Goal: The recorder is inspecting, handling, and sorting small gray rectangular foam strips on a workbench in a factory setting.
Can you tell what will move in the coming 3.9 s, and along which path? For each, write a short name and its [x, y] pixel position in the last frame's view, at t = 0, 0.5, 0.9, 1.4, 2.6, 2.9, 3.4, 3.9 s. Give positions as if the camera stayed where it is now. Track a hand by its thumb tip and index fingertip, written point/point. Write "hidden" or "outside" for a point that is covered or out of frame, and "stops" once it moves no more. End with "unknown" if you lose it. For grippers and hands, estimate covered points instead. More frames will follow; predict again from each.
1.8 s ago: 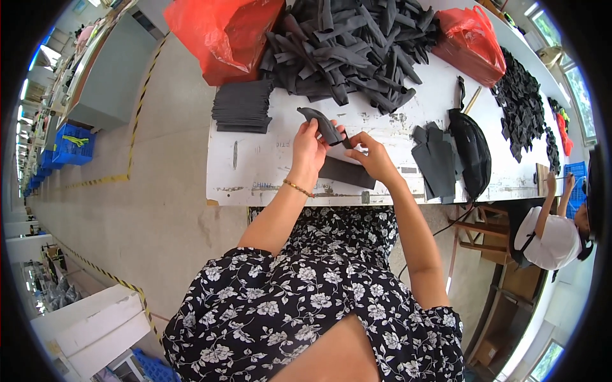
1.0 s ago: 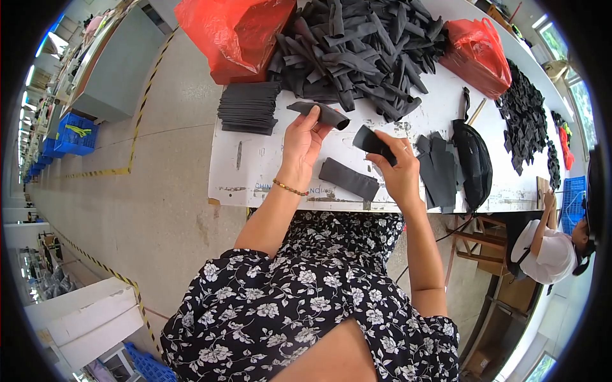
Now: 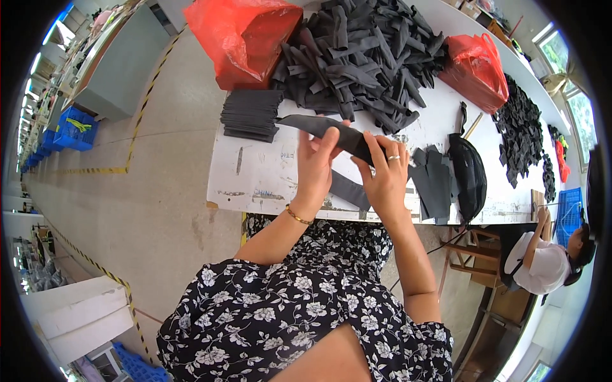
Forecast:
gray fabric sleeve: [320, 129] [310, 131] [321, 131] [330, 128] [331, 136] [328, 142] [344, 158] [356, 172]
left hand: [335, 127]/[329, 117] [334, 125]/[349, 125] [346, 128]/[363, 127] [342, 119]/[359, 117] [320, 121]/[333, 103] [298, 121]/[305, 115] [320, 129]/[320, 132] [324, 99]/[325, 100]
right hand: [358, 160]/[369, 133] [363, 171]/[367, 157] [359, 169]/[364, 154] [369, 159]/[371, 154] [367, 143]/[368, 143] [364, 154]/[369, 151] [367, 159]/[366, 165] [407, 167]/[415, 167]

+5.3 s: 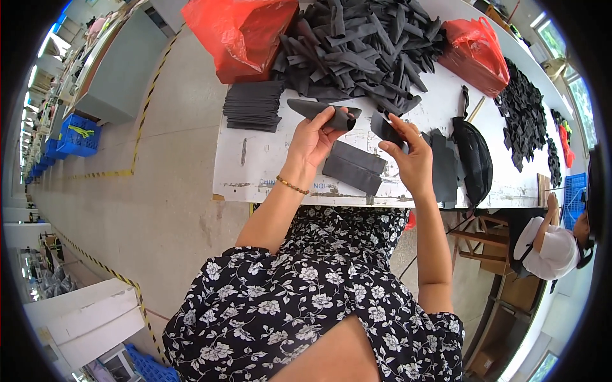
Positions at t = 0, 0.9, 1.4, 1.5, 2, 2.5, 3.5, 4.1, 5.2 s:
gray fabric sleeve: [322, 114] [329, 117] [329, 114] [327, 112] [308, 106] [307, 107] [318, 114] [327, 116] [326, 119]
dark flat insert strip: [386, 131] [372, 132] [376, 131] [376, 130] [369, 135] [364, 142] hidden hidden hidden
left hand: [327, 108]/[336, 109] [336, 112]/[340, 109] [342, 111]/[341, 103] [342, 109]/[338, 99] [343, 106]/[338, 86] [349, 110]/[363, 110] [341, 104]/[359, 103] [317, 96]/[330, 91] [295, 100]/[315, 94]
right hand: [382, 141]/[389, 119] [382, 143]/[382, 132] [383, 141]/[383, 130] [381, 140]/[382, 128] [361, 143]/[371, 117] [368, 156]/[373, 136] [369, 144]/[371, 142] [371, 147]/[373, 145] [379, 124]/[372, 126]

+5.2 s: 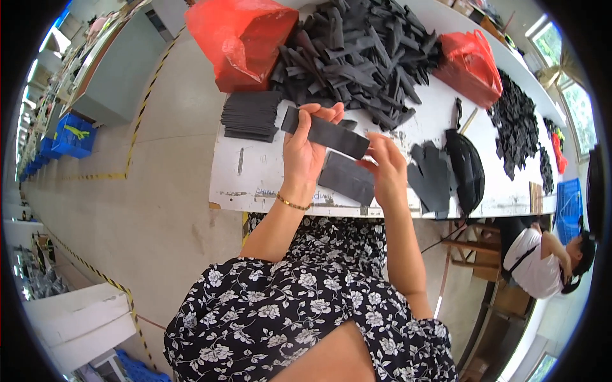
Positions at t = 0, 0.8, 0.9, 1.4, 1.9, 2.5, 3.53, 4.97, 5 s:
gray fabric sleeve: [326, 134] [360, 167] [359, 167] stops
gray fabric sleeve: [347, 125] [334, 125] [338, 125] [334, 115] [353, 126] [320, 124] [312, 122] [325, 133] [326, 133]
dark flat insert strip: hidden hidden hidden [410, 181] [351, 139] [379, 155] [357, 158] hidden hidden
left hand: [296, 114]/[315, 108] [321, 118]/[321, 117] [332, 125]/[331, 119] [331, 118]/[325, 117] [340, 130]/[351, 135] [320, 120]/[325, 117] [341, 125]/[351, 117] [340, 124]/[356, 123] [339, 123]/[356, 122]
right hand: [375, 139]/[369, 141] [379, 169]/[381, 170] [375, 173]/[380, 171] [415, 196]/[417, 193] [365, 156]/[358, 138] [376, 169]/[382, 156] [356, 171]/[365, 145] [364, 166]/[363, 162] [364, 166]/[364, 162]

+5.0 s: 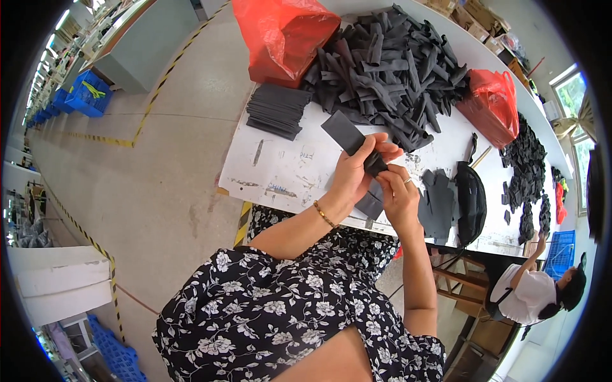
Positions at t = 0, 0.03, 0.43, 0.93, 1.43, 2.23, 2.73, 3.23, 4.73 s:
gray fabric sleeve: [352, 140] [352, 140] [360, 142] [364, 141] [364, 149] [361, 163] [363, 169] [367, 184] [367, 184]
left hand: [368, 134]/[382, 137] [368, 133]/[383, 135] [347, 119]/[363, 114] [335, 124]/[345, 123] [330, 126]/[338, 125] [331, 132]/[337, 130] [355, 149]/[353, 138] [361, 154]/[360, 146] [384, 150]/[390, 150]
right hand: [381, 179]/[382, 175] [381, 180]/[382, 176] [393, 162]/[389, 165] [392, 169]/[402, 165] [389, 178]/[400, 172] [391, 182]/[397, 176] [388, 179]/[384, 182] [400, 168]/[414, 167] [395, 178]/[395, 153]

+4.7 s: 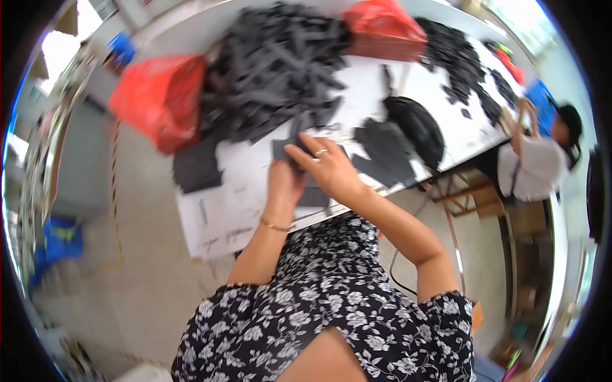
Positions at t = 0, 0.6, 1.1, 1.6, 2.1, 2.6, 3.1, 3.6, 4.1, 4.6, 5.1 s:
gray fabric sleeve: [299, 132] [248, 151] [248, 156] [257, 158] [230, 156] [241, 160] [245, 161] [246, 165] [243, 167] [244, 168] [216, 172]
dark flat insert strip: [287, 150] [305, 153] [292, 161] [299, 154] [288, 174] [283, 173] hidden hidden hidden hidden hidden
left hand: [289, 146]/[295, 142] [245, 149]/[253, 142] [251, 148]/[259, 146] [265, 149]/[264, 147] [251, 146]/[269, 140] [267, 153]/[282, 150] [263, 152]/[279, 146] [244, 150]/[260, 142] [245, 153]/[260, 145] [247, 155]/[262, 146] [203, 161]/[217, 145]
right hand: [310, 165]/[291, 146] [308, 166]/[305, 146] [306, 168]/[290, 156] [309, 161]/[291, 149] [298, 189]/[293, 169] [297, 180]/[288, 168] [294, 174]/[291, 170] [296, 172]/[296, 170] [290, 174]/[289, 171] [290, 174]/[289, 171] [300, 155]/[301, 154]

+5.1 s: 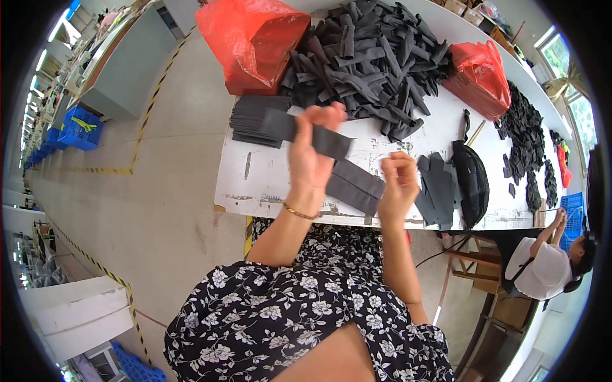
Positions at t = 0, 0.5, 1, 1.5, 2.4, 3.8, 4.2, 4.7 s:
gray fabric sleeve: [308, 134] [338, 153] [366, 172] [363, 169] [351, 173] stops
dark flat insert strip: hidden hidden hidden [419, 199] [407, 192] [356, 171] [370, 165] [370, 166]
left hand: [297, 116]/[319, 110] [300, 124]/[313, 123] [302, 119]/[311, 122] [339, 159]/[337, 153] [335, 129]/[336, 133] [328, 133]/[330, 128] [328, 130]/[332, 134] [328, 128]/[334, 133]
right hand: [386, 160]/[387, 159] [362, 170]/[371, 166] [389, 174]/[388, 177] [377, 178]/[382, 174] [409, 206]/[410, 201] [357, 184]/[361, 159] [368, 177]/[375, 157] [368, 179]/[372, 166]

